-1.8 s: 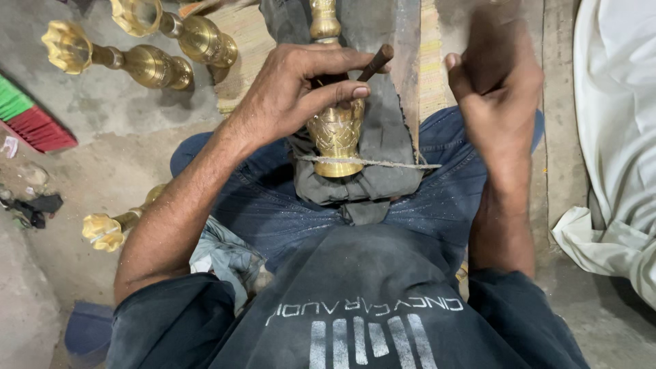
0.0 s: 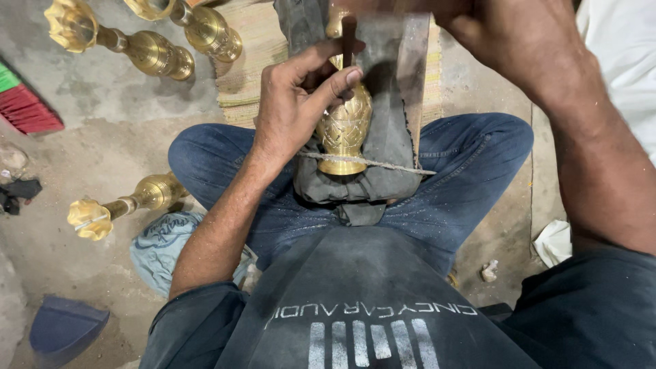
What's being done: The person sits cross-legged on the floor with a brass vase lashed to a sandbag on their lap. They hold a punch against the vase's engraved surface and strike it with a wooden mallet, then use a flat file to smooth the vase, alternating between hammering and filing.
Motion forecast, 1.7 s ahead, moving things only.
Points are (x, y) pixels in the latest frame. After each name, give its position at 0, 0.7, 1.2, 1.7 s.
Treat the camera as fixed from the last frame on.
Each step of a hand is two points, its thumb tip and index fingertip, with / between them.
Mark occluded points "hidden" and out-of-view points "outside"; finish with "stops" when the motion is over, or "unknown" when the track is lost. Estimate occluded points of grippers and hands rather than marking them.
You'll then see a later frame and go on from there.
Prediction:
wooden mallet: hidden hidden (399, 7) (444, 1)

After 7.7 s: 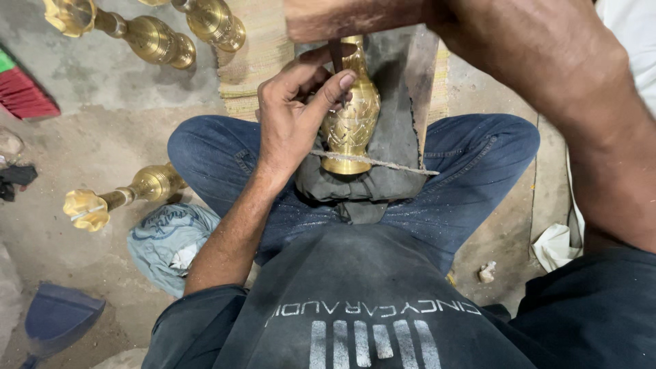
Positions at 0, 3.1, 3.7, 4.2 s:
metal punch: (337, 62) (335, 72) (333, 85) (329, 94)
wooden mallet: hidden (371, 10) (370, 18) (359, 49)
left hand: (346, 81)/(340, 51) (345, 93)/(340, 72) (343, 101)/(337, 85) (335, 107)/(330, 95)

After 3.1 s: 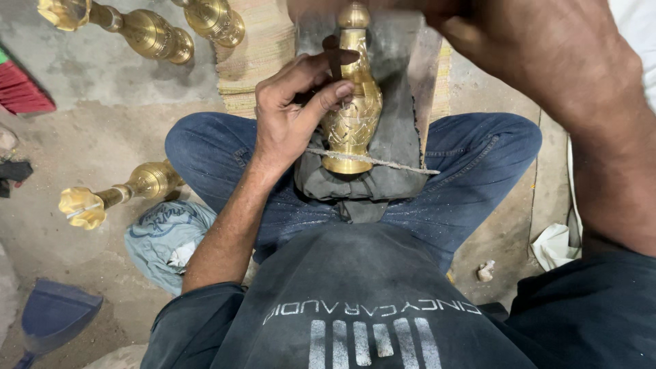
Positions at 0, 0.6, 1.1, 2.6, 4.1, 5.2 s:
metal punch: (336, 70) (335, 82) (330, 92) (303, 89) (373, 110) (377, 106)
wooden mallet: (374, 6) (373, 14) (362, 46) (382, 45) (437, 90) (515, 90)
engraved brass vase: (353, 103) (353, 103) (353, 103) (350, 93) (355, 87) (355, 87)
left hand: (346, 90)/(342, 69) (344, 99)/(338, 82) (336, 105)/(331, 92) (316, 104)/(310, 86) (372, 129)/(376, 102) (374, 126)/(381, 93)
right hand: (439, 28)/(449, 14) (444, 31)/(463, 20) (425, 49)/(442, 15) (364, 107)/(390, 44) (473, 102)/(495, 70) (465, 98)/(484, 90)

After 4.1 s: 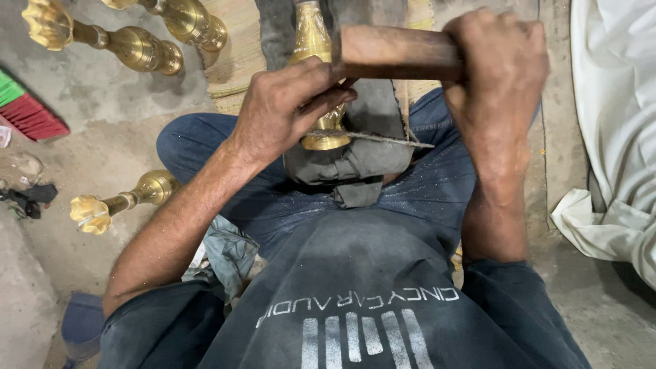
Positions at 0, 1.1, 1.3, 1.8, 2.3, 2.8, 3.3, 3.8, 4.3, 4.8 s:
metal punch: (346, 84) (349, 79) (350, 80) (352, 81) (355, 83) (356, 85) (354, 88) (359, 90) stops
wooden mallet: (408, 53) (490, 39) (470, 42) (428, 60) (431, 62) (476, 61) (425, 78) (494, 67) (426, 82) (464, 75)
left hand: (349, 104)/(348, 75) (350, 100)/(350, 65) (350, 103)/(351, 70) (352, 103)/(350, 73) (350, 105)/(355, 72) (351, 105)/(359, 70) (351, 108)/(367, 72) (351, 108)/(370, 72) (353, 110)/(369, 78) (350, 111)/(370, 81)
right hand: (449, 60)/(462, 19) (441, 58)/(456, 44) (454, 69)/(451, 51) (449, 76)/(459, 59) (450, 76)/(460, 60) (444, 72)/(460, 66) (449, 62)/(461, 65) (450, 65)/(462, 66) (455, 86)/(467, 64) (456, 85)/(479, 61)

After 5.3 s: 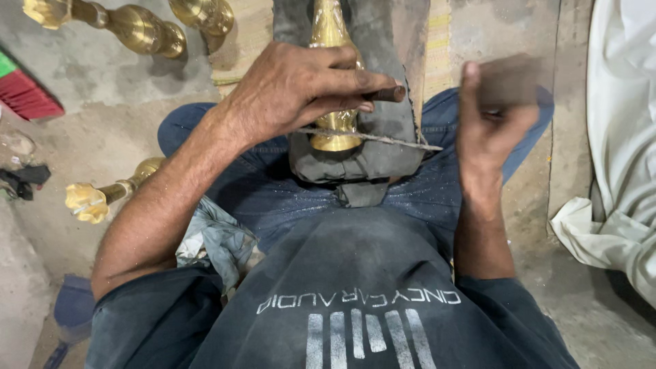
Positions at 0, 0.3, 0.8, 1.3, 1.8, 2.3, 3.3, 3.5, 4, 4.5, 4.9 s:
metal punch: (377, 95) (374, 95) (362, 66) (354, 72) (356, 67) (359, 68) (363, 71) (363, 71) (295, 19) (295, 62) (311, 59)
wooden mallet: (507, 82) (449, 84) (469, 63) (520, 37) (455, 40) (522, 38) (476, 43) (479, 45) (400, 28) (349, 26) (408, 21)
engraved brass vase: (333, 56) (333, 56) (333, 56) (333, 56) (333, 56) (333, 56) (333, 56) (333, 56) (326, 77) (330, 80) (349, 91)
left hand: (363, 110)/(391, 83) (366, 108)/(394, 82) (358, 87)/(366, 56) (350, 93)/(357, 58) (354, 91)/(359, 56) (356, 89)/(365, 54) (356, 91)/(363, 57) (355, 91)/(362, 57) (297, 49)/(299, 29) (316, 80)/(298, 51) (334, 77)/(318, 49)
right hand: (475, 69)/(485, 75) (475, 72)/(484, 75) (457, 81)/(483, 64) (484, 45)/(516, 11) (483, 62)/(499, 35) (466, 49)/(486, 39) (476, 76)/(480, 36) (477, 82)/(481, 43) (375, 74)/(410, 5) (344, 76)/outside (451, 37)/(465, 11)

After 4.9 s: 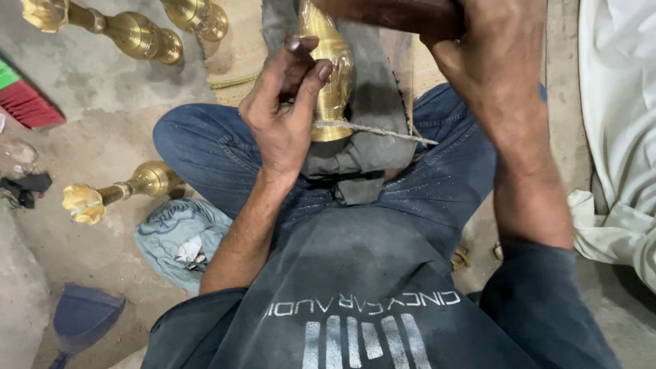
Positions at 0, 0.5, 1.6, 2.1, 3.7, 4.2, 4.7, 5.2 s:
metal punch: (300, 54) (313, 65) (315, 55) (319, 66) (317, 58) stops
wooden mallet: (395, 14) (368, 26) (359, 21) (353, 36) (345, 28) (349, 33) (346, 32) (346, 26)
left hand: (324, 71)/(307, 44) (325, 68)/(311, 52) (328, 70)/(311, 43) (328, 73)/(316, 53) (328, 77)/(314, 51) (330, 78)/(315, 57) (331, 79)/(317, 53) (332, 82)/(317, 60)
right hand: (438, 28)/(449, 1) (454, 26)/(469, 17) (465, 18)/(457, 18) (452, 34)/(454, 26) (434, 28)/(444, 22) (431, 24)/(437, 16) (435, 25)/(437, 18) (444, 20)/(441, 17)

